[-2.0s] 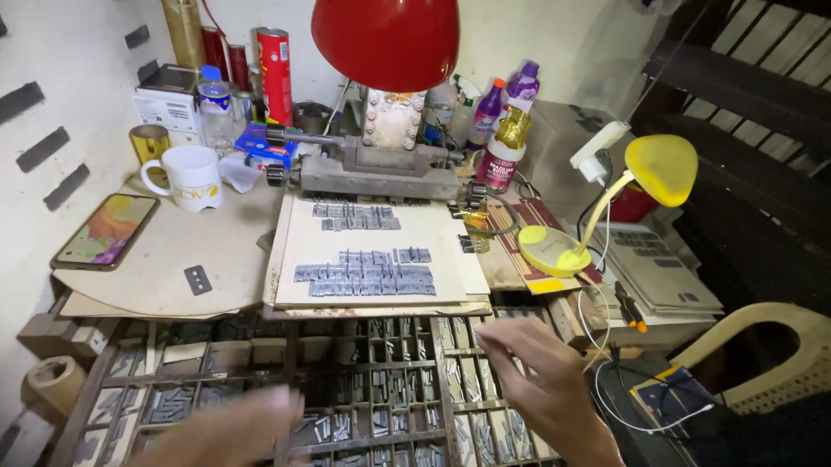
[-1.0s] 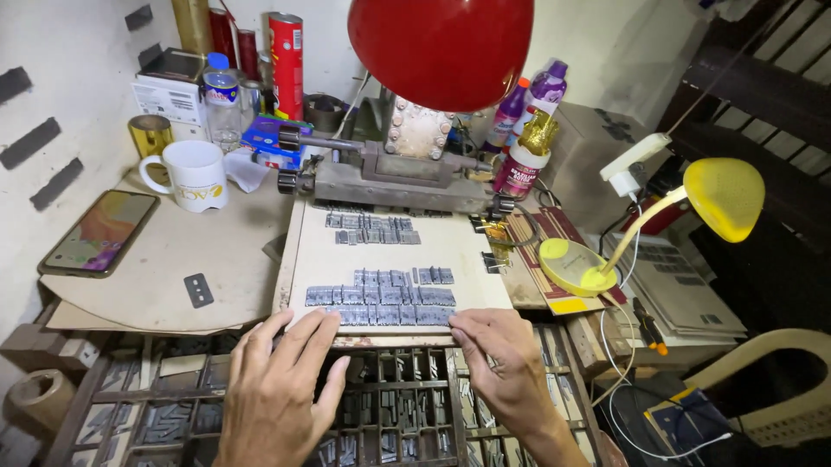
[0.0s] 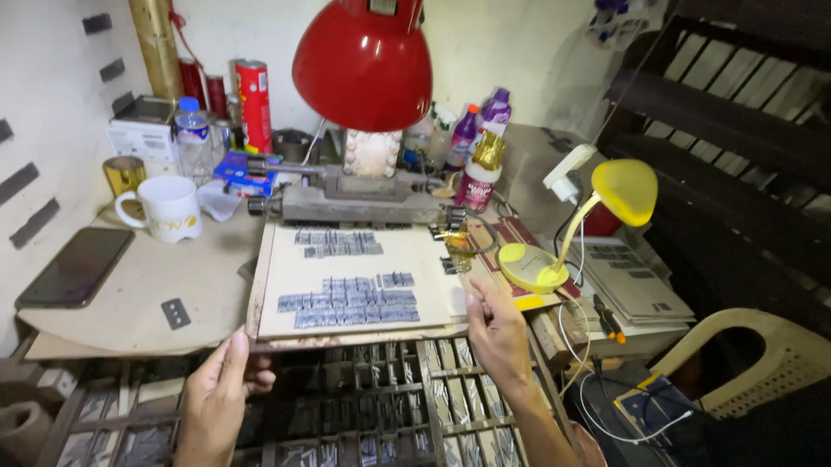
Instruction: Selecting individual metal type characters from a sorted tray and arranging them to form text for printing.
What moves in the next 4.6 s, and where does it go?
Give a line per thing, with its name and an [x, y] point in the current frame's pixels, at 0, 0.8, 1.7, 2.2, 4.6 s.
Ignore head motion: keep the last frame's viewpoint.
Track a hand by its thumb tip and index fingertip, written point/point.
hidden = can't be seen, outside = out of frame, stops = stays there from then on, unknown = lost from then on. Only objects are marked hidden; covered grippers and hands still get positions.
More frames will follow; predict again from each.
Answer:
cream board with rows of metal type: [360, 279] [359, 270] [354, 247] [353, 254] hidden
short line of metal type: [400, 315] [397, 304] [384, 270] [395, 274] hidden
left hand: [242, 340]/[255, 325] [286, 346]/[252, 311] [319, 305]/[297, 271] [321, 309]/[299, 272] [467, 463]/[468, 441]
right hand: [470, 302]/[468, 285] [450, 331]/[456, 303] [395, 284]/[392, 265] [385, 283]/[389, 268] outside

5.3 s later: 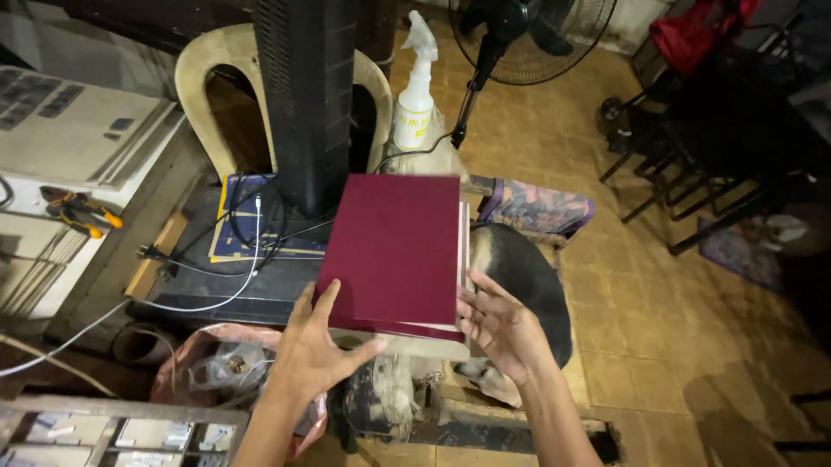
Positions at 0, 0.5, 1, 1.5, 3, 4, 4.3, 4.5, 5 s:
maroon book cover with cream lining: [393, 250] [345, 239] [364, 258] [380, 243] [364, 276] outside stops
maroon book cover: hidden hidden [444, 268] [438, 247] [445, 281] hidden hidden hidden hidden
printed white paper sheet: hidden hidden hidden [415, 325] [595, 262] outside outside outside outside
left hand: [384, 342]/[332, 281] [300, 316]/[295, 274] [301, 336]/[312, 289] [359, 349]/[331, 284] [380, 351]/[357, 310] outside outside outside outside
right hand: [474, 298]/[468, 275] [486, 297]/[482, 282] [483, 319]/[475, 294] [468, 295]/[465, 257] [613, 325]/[633, 329] outside outside outside outside

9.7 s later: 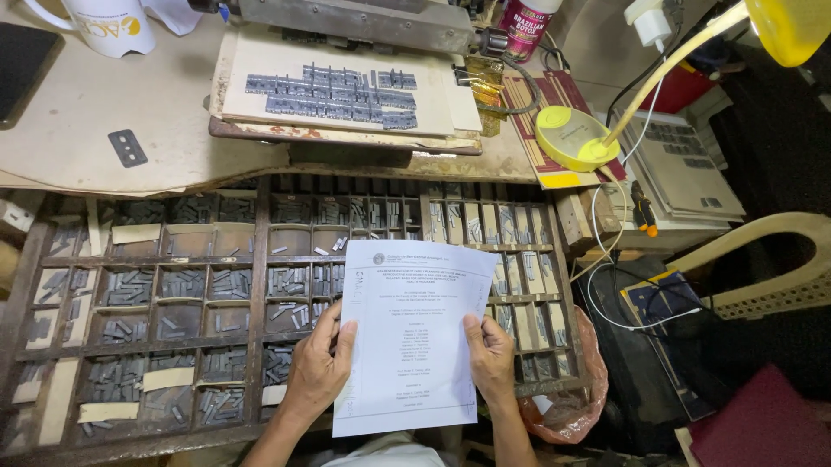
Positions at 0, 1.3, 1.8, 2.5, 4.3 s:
left hand: [352, 329]/[350, 301] [352, 329]/[351, 301] [352, 328]/[351, 301] [352, 329]/[350, 300] [337, 336]/[341, 304]

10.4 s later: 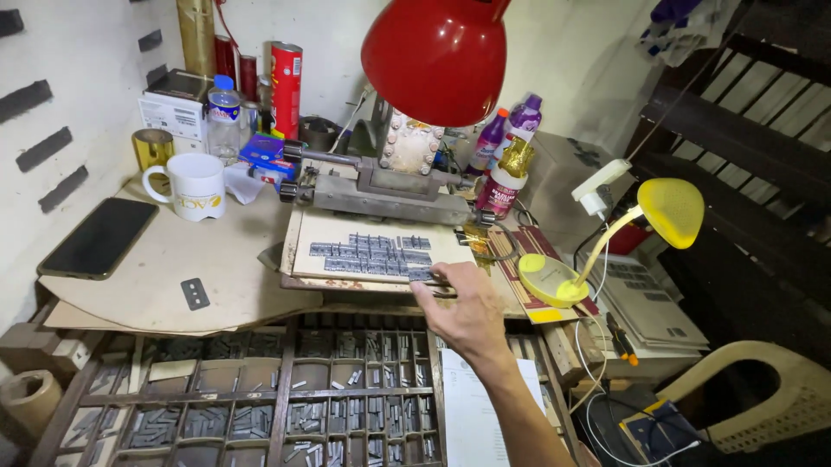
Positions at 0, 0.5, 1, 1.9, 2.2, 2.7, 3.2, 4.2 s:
short line of metal type: [421, 275] [423, 274] [425, 275] outside outside outside outside outside
right hand: [415, 287]/[430, 271] [412, 283]/[428, 268] [414, 288]/[426, 263] outside outside outside outside outside

